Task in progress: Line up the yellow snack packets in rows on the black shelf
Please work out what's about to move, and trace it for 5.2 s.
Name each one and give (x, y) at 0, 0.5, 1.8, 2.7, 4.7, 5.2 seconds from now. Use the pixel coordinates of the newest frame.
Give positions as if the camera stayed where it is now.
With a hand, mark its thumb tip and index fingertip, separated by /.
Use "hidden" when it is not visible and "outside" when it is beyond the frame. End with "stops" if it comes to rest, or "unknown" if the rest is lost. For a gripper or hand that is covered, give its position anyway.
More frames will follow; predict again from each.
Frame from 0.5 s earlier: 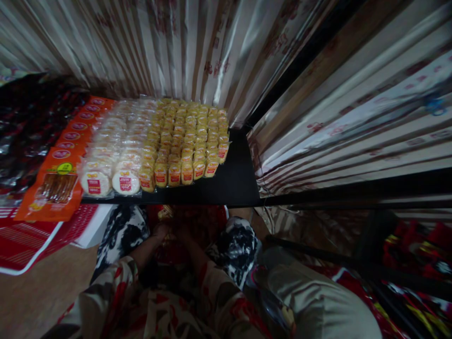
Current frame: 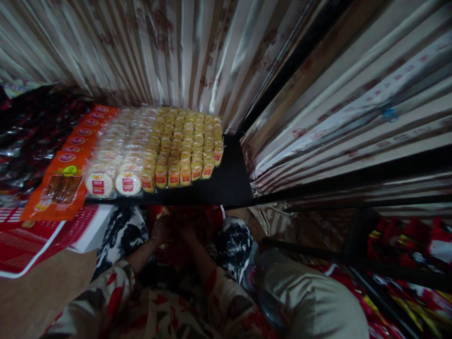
yellow snack packet with red label: hidden (188, 220) (224, 164) (219, 163) stops
left hand: (168, 227)/(174, 220) (185, 225)/(183, 215) (226, 186)/(224, 175) (225, 179)/(224, 169) unknown
right hand: (178, 224)/(176, 224) (193, 220)/(192, 214) (226, 169)/(230, 159) (220, 170)/(220, 162) unknown

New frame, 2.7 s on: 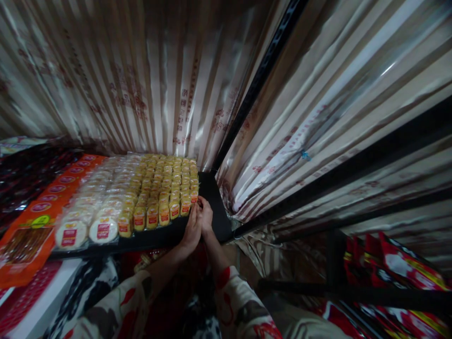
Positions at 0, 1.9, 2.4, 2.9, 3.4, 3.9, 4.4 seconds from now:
yellow snack packet with red label: hidden hidden hidden (159, 262) (168, 258) (175, 258) (192, 239)

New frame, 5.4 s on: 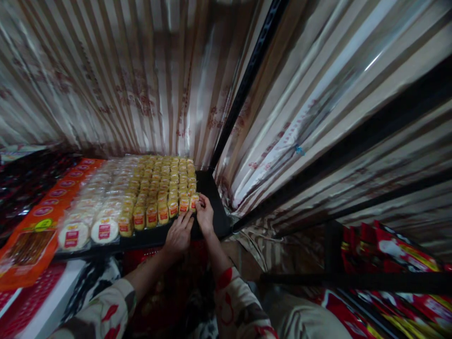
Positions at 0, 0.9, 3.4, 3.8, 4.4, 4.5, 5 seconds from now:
yellow snack packet with red label: hidden hidden hidden (171, 259) (186, 243) (191, 233) (210, 184)
right hand: (197, 202)/(199, 196) (193, 206)/(195, 201) (175, 253)/(173, 251) (174, 258)/(179, 247) (185, 252)/(190, 240) (190, 242)/(196, 231) (210, 190)/(213, 184)

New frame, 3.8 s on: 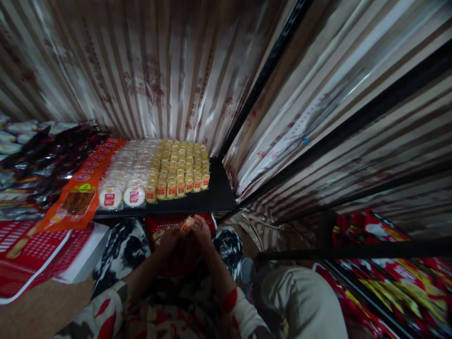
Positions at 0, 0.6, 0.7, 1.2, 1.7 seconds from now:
yellow snack packet with red label: (187, 225) (204, 211) (208, 203) (224, 165) (219, 153)
left hand: (185, 231)/(186, 229) (199, 217)/(201, 213) (201, 210)/(204, 206) (215, 179)/(221, 167) (219, 165)/(219, 160)
right hand: (190, 224)/(194, 217) (203, 216)/(206, 208) (208, 208)/(211, 202) (223, 171)/(225, 167) (218, 158)/(221, 155)

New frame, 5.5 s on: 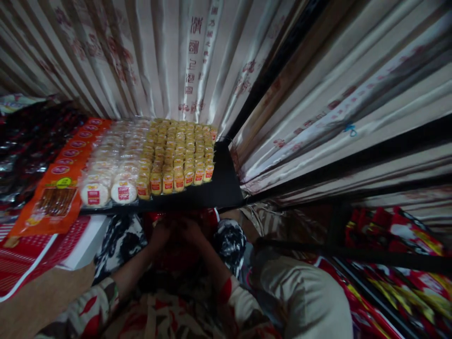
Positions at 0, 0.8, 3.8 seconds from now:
yellow snack packet with red label: hidden (202, 209) (216, 141)
right hand: (181, 227)/(176, 219) (203, 213)/(201, 204) (225, 170)/(224, 165)

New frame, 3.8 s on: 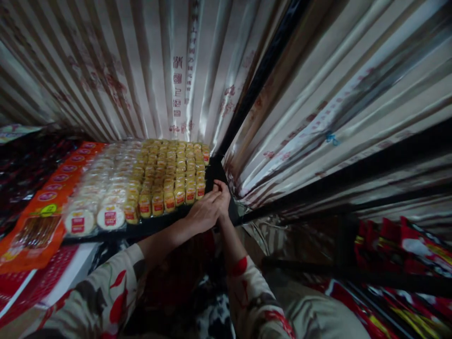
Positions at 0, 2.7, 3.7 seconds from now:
yellow snack packet with red label: hidden (181, 243) (224, 188)
left hand: (221, 208)/(225, 198) (180, 245)/(178, 236) (211, 205)/(217, 192)
right hand: (217, 188)/(215, 182) (190, 249)/(189, 242) (225, 193)/(228, 187)

